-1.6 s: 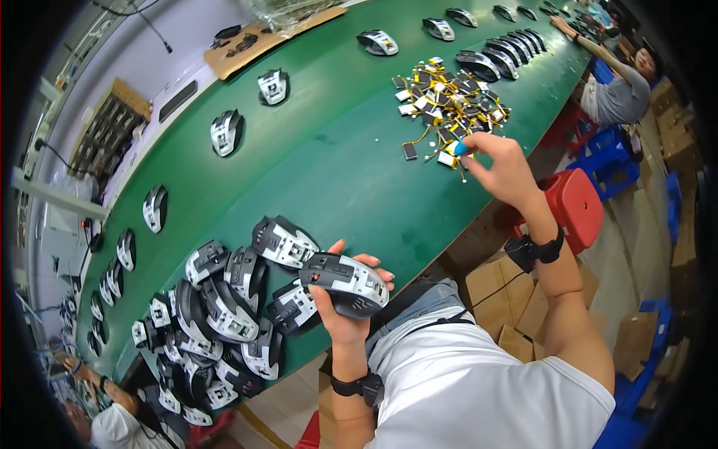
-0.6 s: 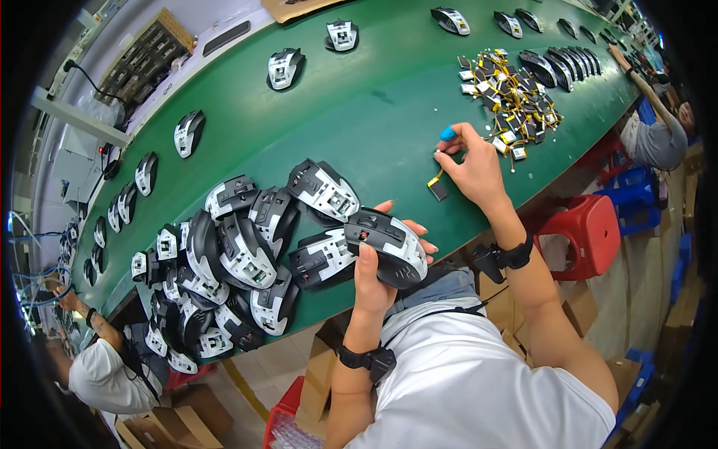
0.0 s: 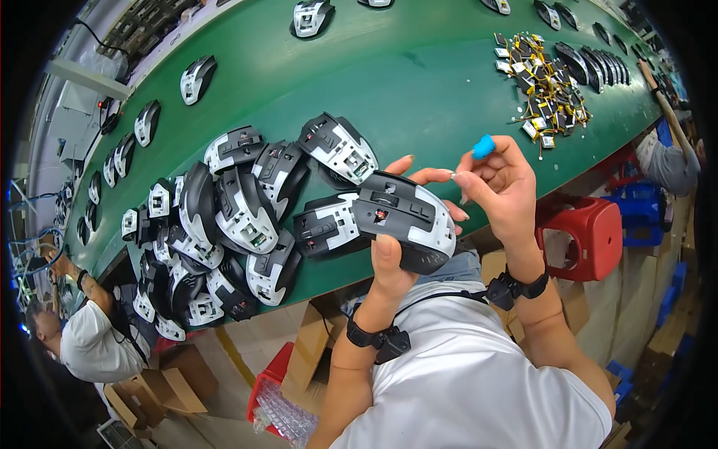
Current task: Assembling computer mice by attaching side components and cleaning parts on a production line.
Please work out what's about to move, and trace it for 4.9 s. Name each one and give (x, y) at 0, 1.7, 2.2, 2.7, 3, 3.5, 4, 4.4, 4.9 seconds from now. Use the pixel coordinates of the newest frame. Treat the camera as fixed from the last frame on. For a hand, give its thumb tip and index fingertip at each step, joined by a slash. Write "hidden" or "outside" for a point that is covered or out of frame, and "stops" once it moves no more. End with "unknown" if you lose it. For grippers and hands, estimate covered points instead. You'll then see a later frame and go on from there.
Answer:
black and silver mouse: (405, 220) (372, 229) (366, 233) (369, 227) (373, 223) (370, 221) (375, 218) (380, 209) (387, 223)
left hand: (373, 241)/(406, 155) (306, 241)/(390, 184) (294, 235)/(383, 177) (295, 229)/(386, 174) (301, 215)/(387, 168) (304, 204)/(389, 169) (308, 200)/(389, 168) (302, 196)/(381, 164) (336, 204)/(402, 196)
right hand: (459, 178)/(474, 154) (443, 228)/(443, 217) (449, 228)/(450, 215) (442, 234)/(440, 223) (446, 238)/(433, 229) (442, 240)/(429, 226) (441, 243)/(431, 235) (442, 224)/(434, 224) (429, 257)/(461, 252)

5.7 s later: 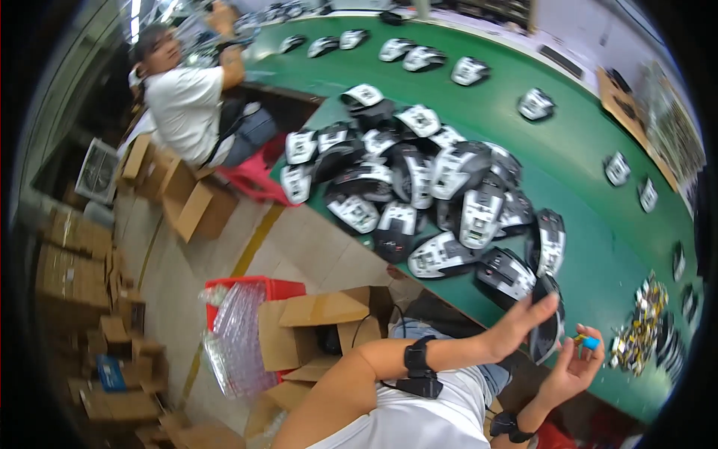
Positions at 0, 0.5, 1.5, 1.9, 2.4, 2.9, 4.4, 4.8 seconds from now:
black and silver mouse: (546, 320) (541, 296) (563, 305) (557, 307) (556, 325) (540, 293) (563, 306) (560, 308)
left hand: (549, 291)/(558, 308) (551, 280)/(556, 276) (563, 254)/(577, 300) (568, 269)/(573, 312) (567, 289)/(570, 316) (534, 244)/(566, 274) (567, 272)/(582, 279) (571, 270)/(583, 290)
right hand: (569, 342)/(585, 334) (564, 335)/(566, 325) (561, 349)/(568, 344) (555, 351)/(564, 345) (558, 353)/(570, 356) (539, 361)/(549, 356) (563, 351)/(581, 349) (556, 348)/(575, 339)

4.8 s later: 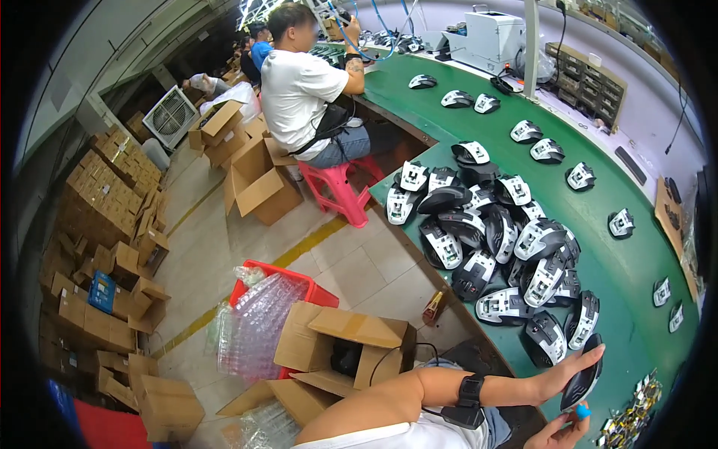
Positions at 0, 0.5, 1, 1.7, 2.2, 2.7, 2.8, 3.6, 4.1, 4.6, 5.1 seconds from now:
left hand: (600, 342)/(602, 364) (602, 328)/(611, 343) (604, 346)/(611, 348) (586, 386)/(599, 344) (543, 426)/(555, 421) unknown
right hand: (564, 413)/(582, 408) (573, 400)/(594, 391) (570, 416)/(587, 407) (582, 401)/(613, 373) unknown

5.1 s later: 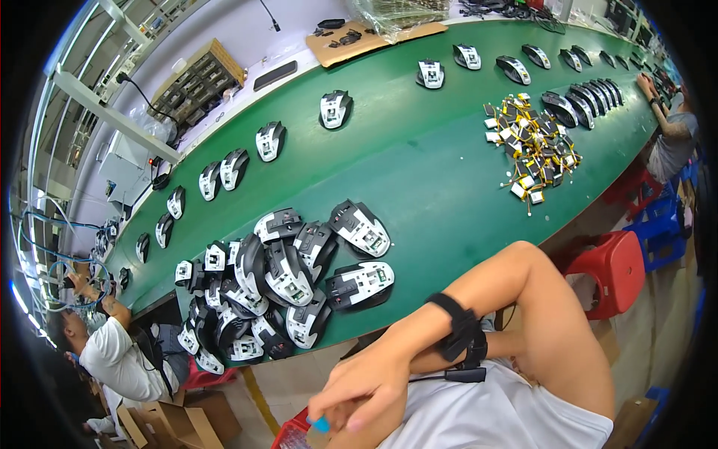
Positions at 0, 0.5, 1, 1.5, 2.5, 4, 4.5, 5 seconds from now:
black and silver mouse: (467, 56) (467, 56) (467, 56) (467, 56) (467, 56) (476, 56) (412, 80) (418, 77)
black and silver mouse: (430, 74) (430, 74) (430, 74) (430, 74) (430, 74) (430, 74) (400, 99) (409, 104)
black and silver mouse: (334, 109) (334, 109) (334, 109) (334, 109) (334, 109) (334, 109) (332, 126) (397, 97)
right hand: (357, 428)/(327, 419) (361, 411)/(336, 406) (367, 411)/(332, 404) (394, 335)/(359, 325) (516, 227)/(459, 194) (477, 53)/(478, 41) (433, 73)/(438, 61) (414, 90)/(418, 69)

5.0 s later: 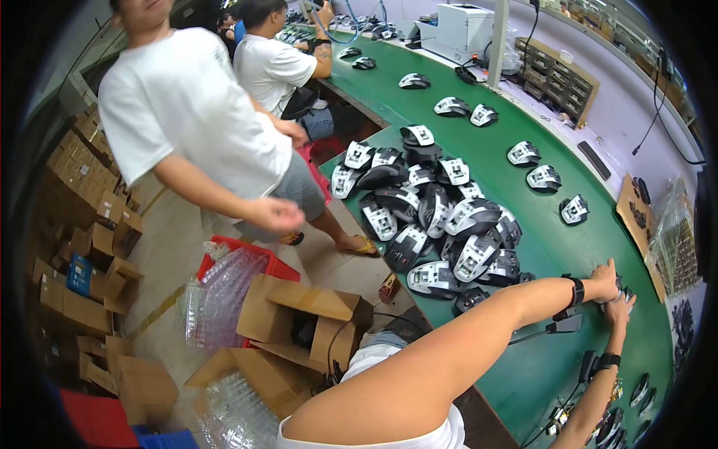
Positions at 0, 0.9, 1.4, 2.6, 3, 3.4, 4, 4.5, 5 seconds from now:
black and silver mouse: (626, 295) (561, 280) (562, 286) (553, 296) stops
black and silver mouse: (610, 301) (540, 295) (544, 275) (537, 279) stops
black and silver mouse: (611, 286) (563, 359) (569, 366) (492, 292) stops
left hand: (613, 294)/(608, 262) (551, 377)/(576, 327) (553, 390)/(576, 349) (474, 314)/(485, 279) (478, 314)/(485, 279) (486, 335)/(501, 319) (446, 381)/(451, 373) (421, 394)/(434, 388) (425, 410)/(438, 415)
right hand: (614, 294)/(630, 291) (550, 297)/(570, 274) (563, 292)/(581, 272) (535, 395)/(546, 389) (543, 393)/(556, 388) (540, 407)/(559, 404) (433, 418)/(436, 414) (421, 399)/(440, 403) (423, 425)/(435, 433)

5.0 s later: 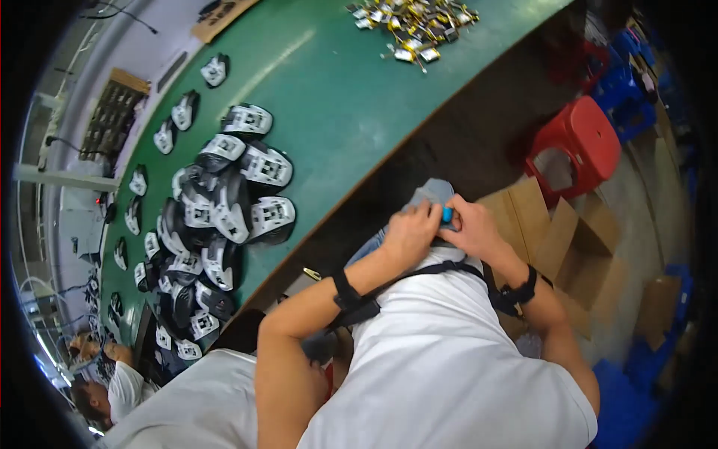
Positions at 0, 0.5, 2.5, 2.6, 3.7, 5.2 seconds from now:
red cigarette pack: hidden hidden (460, 179) (456, 182) (439, 173) hidden
left hand: (425, 233)/(430, 217) (433, 236)/(436, 234) (440, 218)/(445, 173) (437, 215)/(440, 166) (436, 189)/(441, 176) (292, 180)/(358, 196)
right hand: (443, 234)/(452, 216) (433, 263)/(429, 246) (482, 205)/(490, 203) (474, 204)/(490, 205) (483, 174)/(488, 168) (405, 127)/(426, 107)

